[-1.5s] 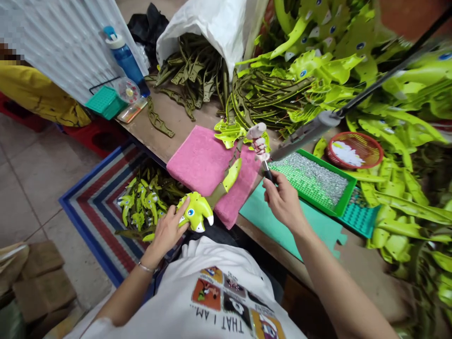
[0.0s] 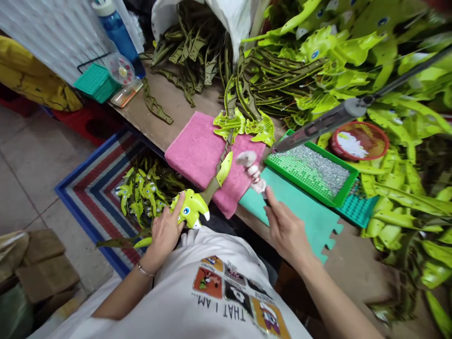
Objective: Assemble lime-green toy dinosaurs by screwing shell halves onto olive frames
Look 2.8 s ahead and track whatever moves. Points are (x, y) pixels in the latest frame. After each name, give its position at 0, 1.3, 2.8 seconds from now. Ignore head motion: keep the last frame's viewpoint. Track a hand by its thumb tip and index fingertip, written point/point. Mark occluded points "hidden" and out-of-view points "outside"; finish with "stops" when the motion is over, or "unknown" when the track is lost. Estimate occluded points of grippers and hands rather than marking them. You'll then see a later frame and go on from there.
lime-green toy dinosaur on olive frame: (191, 208) (173, 217) (236, 154)
black-handled tool with cloth-wrapped head: (261, 188) (271, 181) (283, 170)
left hand: (179, 220)/(181, 196) (153, 223)/(166, 199) (247, 173)/(246, 176)
right hand: (263, 210)/(261, 187) (277, 201)/(273, 179) (349, 142)/(342, 138)

